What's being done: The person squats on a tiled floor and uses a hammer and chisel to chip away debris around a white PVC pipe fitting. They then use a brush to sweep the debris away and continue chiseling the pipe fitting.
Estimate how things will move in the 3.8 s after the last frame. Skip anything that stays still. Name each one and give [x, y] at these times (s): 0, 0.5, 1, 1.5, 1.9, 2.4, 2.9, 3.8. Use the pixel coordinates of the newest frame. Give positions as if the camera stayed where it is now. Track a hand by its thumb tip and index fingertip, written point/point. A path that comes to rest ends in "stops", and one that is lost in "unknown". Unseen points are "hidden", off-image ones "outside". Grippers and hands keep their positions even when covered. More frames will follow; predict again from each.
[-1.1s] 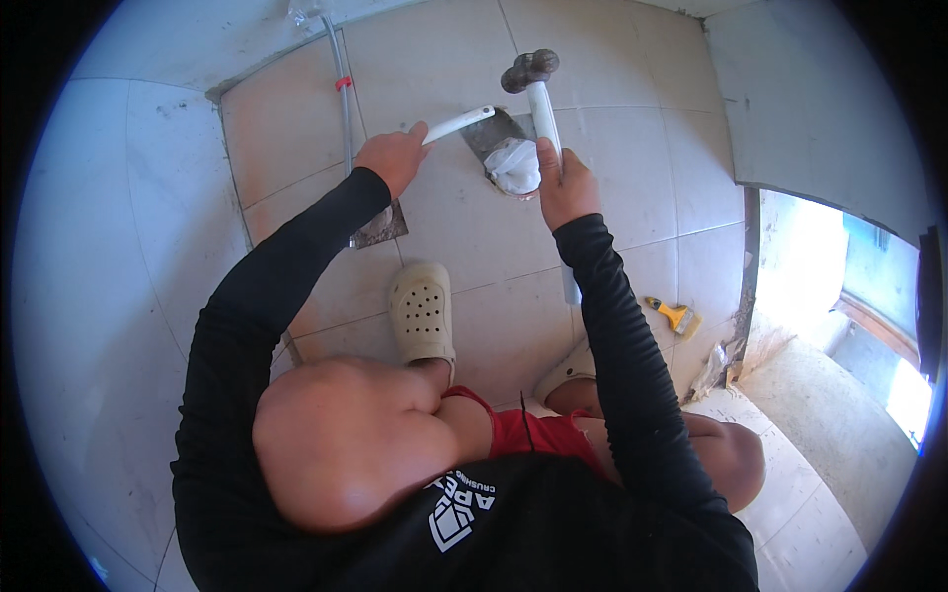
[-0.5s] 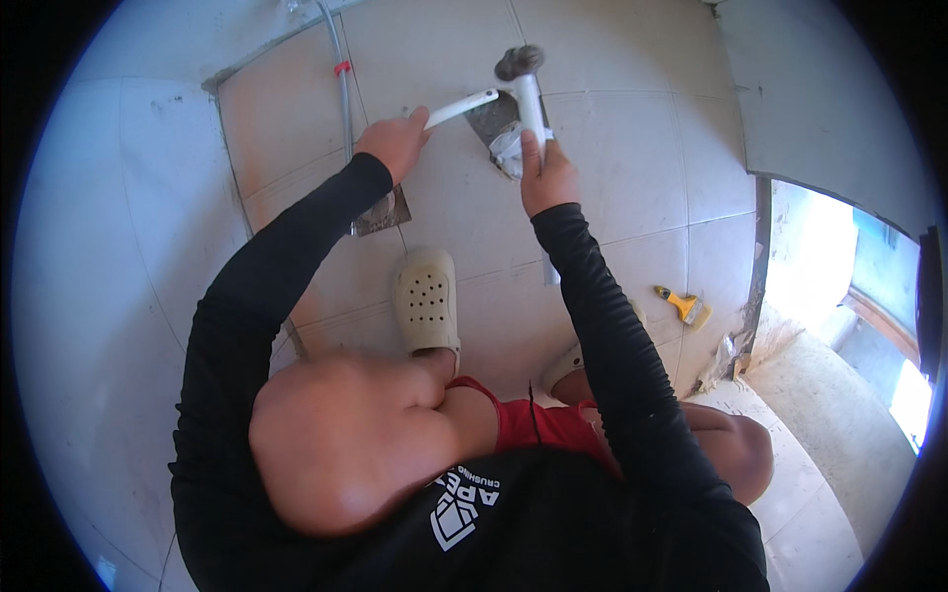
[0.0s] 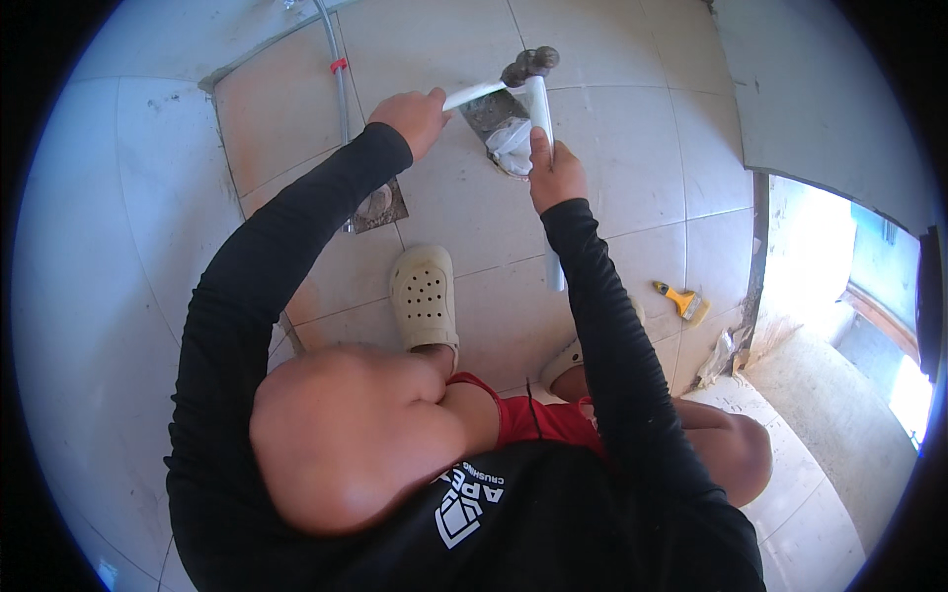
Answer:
ball-peen hammer with white handle: [541, 114] [548, 119] [510, 128] [509, 116] [535, 122] [577, 90] [539, 104] [565, 78]
white-handled chisel tool: [467, 96] [452, 101] [445, 108] [438, 105] [457, 95] [475, 87] stops
left hand: [447, 111]/[428, 108] [427, 124]/[411, 119] [423, 126]/[406, 123] [424, 126]/[407, 124] [440, 114]/[422, 109] [456, 100]/[441, 94] [458, 98]/[445, 93] [455, 102]/[440, 99]
right hand: [535, 134]/[540, 161] [543, 137]/[542, 168] [507, 137]/[523, 156] [509, 132]/[524, 154] [532, 143]/[540, 169] [558, 103]/[549, 133] [537, 97]/[534, 134] [553, 90]/[543, 127]

